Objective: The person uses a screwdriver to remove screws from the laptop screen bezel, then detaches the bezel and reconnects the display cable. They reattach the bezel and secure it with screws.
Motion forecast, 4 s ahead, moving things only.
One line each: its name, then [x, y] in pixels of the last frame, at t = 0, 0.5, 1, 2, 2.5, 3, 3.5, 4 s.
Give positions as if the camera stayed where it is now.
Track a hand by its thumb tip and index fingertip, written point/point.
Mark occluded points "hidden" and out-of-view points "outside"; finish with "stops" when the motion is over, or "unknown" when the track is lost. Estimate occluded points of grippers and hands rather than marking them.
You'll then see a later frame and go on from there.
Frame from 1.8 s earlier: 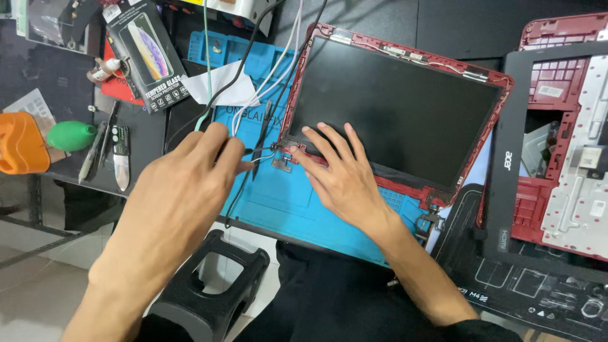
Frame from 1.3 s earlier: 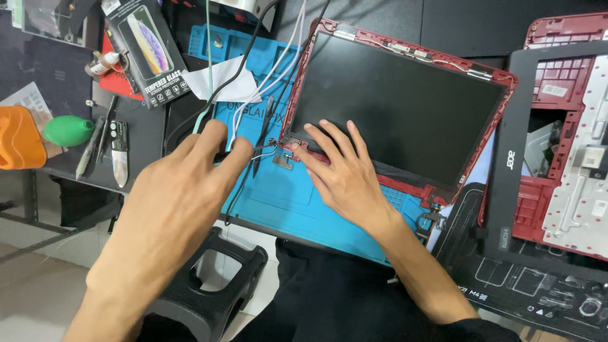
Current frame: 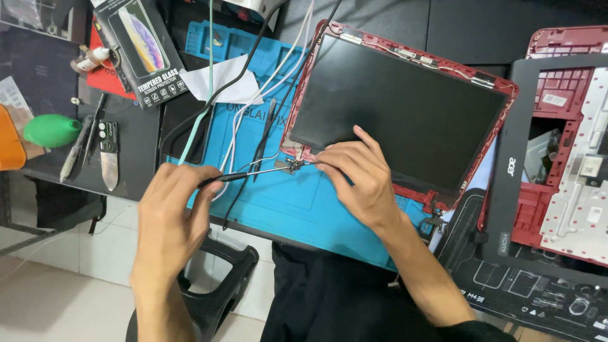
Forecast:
black-handled screwdriver: [249, 174] [251, 180] [253, 181] [238, 183] [245, 179] [252, 178] [233, 162] [238, 160]
left hand: [219, 183]/[215, 173] [222, 188]/[218, 177] [222, 189]/[218, 179] [205, 193]/[200, 184] [214, 189]/[207, 180] [222, 187]/[216, 176] [201, 182]/[189, 180] [208, 186]/[205, 177]
right hand: [321, 165]/[321, 159] [315, 175]/[314, 168] [310, 183]/[313, 173] [332, 159]/[330, 153] [322, 166]/[325, 159] [320, 167]/[324, 160] [314, 173]/[310, 154] [318, 174]/[297, 154]

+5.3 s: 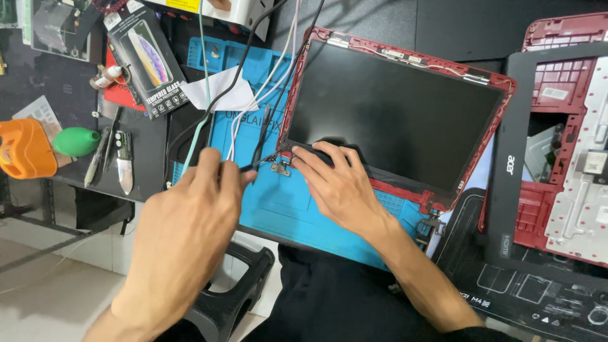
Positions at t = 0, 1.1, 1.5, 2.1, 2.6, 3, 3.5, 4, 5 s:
black-handled screwdriver: [255, 165] [264, 174] [273, 164] [281, 166] [257, 168] [252, 164] [247, 176] [246, 177] [249, 192]
left hand: [243, 191]/[220, 188] [244, 197]/[254, 171] [239, 199]/[243, 181] [249, 200]/[257, 178] [252, 189]/[221, 177] [212, 199]/[223, 178] [197, 208]/[212, 180] [197, 214]/[212, 185] [196, 213]/[215, 190]
right hand: [311, 183]/[296, 160] [310, 184]/[294, 162] [312, 184]/[294, 158] [314, 185]/[293, 159] [315, 187]/[292, 157] [318, 184]/[301, 162] [316, 166]/[316, 154] [315, 169]/[317, 162] [320, 178]/[326, 175]

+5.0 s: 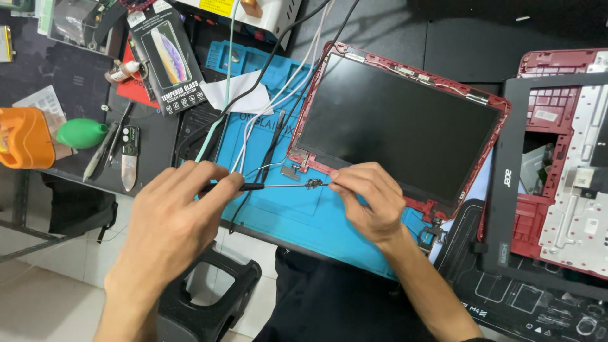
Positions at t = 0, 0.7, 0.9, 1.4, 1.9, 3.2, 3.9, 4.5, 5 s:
black-handled screwdriver: [265, 186] [269, 189] [268, 189] [268, 189] [267, 189] [267, 185] [269, 172] [300, 168] [300, 165]
left hand: [213, 204]/[234, 182] [247, 205]/[241, 183] [243, 201]/[239, 182] [241, 199]/[237, 182] [242, 201]/[238, 184] [242, 197]/[238, 179] [238, 196]/[247, 177] [256, 203]/[276, 179] [261, 197]/[267, 182]
right hand: [331, 180]/[338, 176] [320, 194]/[325, 180] [323, 195]/[330, 181] [320, 197]/[330, 184] [323, 193]/[325, 187] [347, 177]/[350, 169] [319, 182]/[319, 162] [319, 181]/[319, 159] [324, 180]/[315, 161]

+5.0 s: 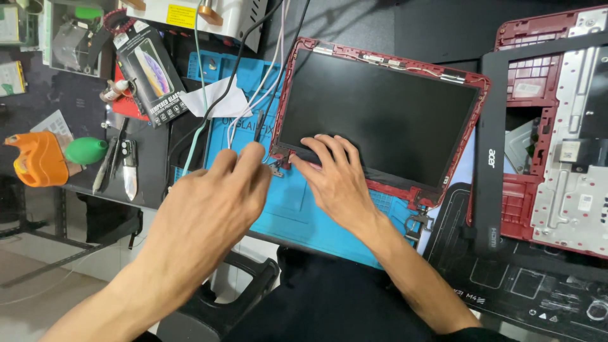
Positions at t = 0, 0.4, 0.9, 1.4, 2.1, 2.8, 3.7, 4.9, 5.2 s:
black-handled screwdriver: [271, 163] [273, 165] [270, 167] [274, 165] [242, 166] [230, 187] [244, 192] [244, 191] [230, 193]
left hand: [236, 197]/[239, 183] [255, 193]/[243, 178] [250, 189]/[235, 177] [236, 193]/[243, 173] [204, 189]/[220, 163] [200, 200]/[196, 186] [208, 204]/[210, 189] [215, 205]/[213, 191] [206, 207]/[197, 193]
right hand: [306, 175]/[294, 158] [307, 175]/[295, 156] [309, 177]/[295, 158] [310, 178]/[296, 157] [304, 176]/[299, 151] [308, 174]/[308, 168] [297, 190]/[303, 173] [308, 174]/[307, 171] [312, 165]/[315, 163]

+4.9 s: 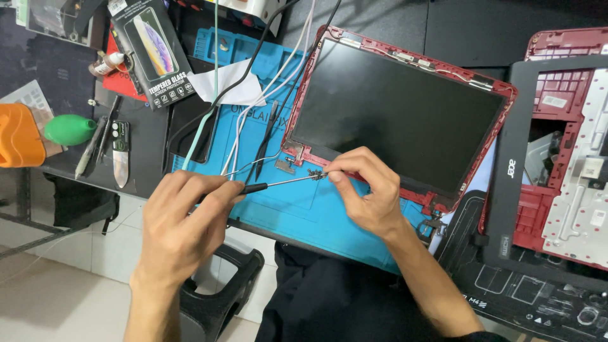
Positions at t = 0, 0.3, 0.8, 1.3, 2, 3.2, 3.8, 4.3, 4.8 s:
black-handled screwdriver: [268, 185] [255, 187] [253, 189] [253, 190] [247, 174] [277, 165] [294, 162] [293, 167] [304, 148]
left hand: [235, 198]/[237, 183] [227, 200]/[220, 184] [226, 202]/[220, 188] [224, 203]/[216, 189] [223, 194]/[221, 176] [271, 191]/[241, 181] [260, 197]/[281, 172] [252, 192]/[258, 176] [235, 179]/[244, 163]
right hand: [332, 171]/[332, 167] [337, 161]/[341, 160] [329, 171]/[339, 166] [338, 169]/[345, 165] [317, 172]/[317, 149] [316, 174]/[308, 152] [317, 174]/[308, 152] [316, 175]/[315, 144] [321, 177]/[320, 143]

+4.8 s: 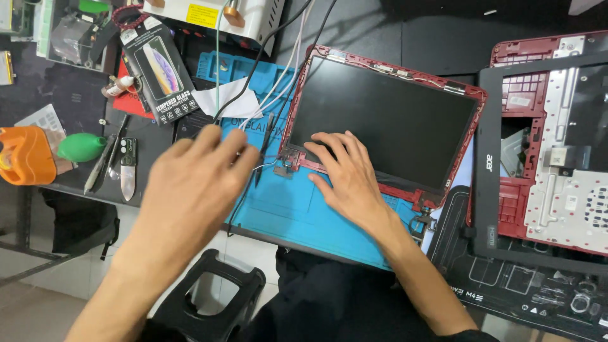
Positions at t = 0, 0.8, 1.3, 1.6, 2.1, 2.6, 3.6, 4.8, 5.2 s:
black-handled screwdriver: [294, 150] [306, 129] [308, 122] [349, 109] [339, 112] [332, 115] [330, 120] stops
left hand: [231, 178]/[239, 163] [294, 138]/[290, 134] [293, 133]/[290, 128] [326, 111]/[327, 106] [319, 108]/[320, 102] [312, 115]/[313, 102] [308, 121]/[308, 106] [303, 122]/[300, 112] [301, 116]/[299, 111]
right hand: [312, 178]/[309, 145] [420, 117]/[451, 82] [430, 107]/[454, 83] [424, 110]/[454, 65] [381, 136]/[385, 121] [379, 142]/[386, 128] [377, 146]/[383, 133] [386, 143]/[388, 137] [384, 139]/[391, 137]

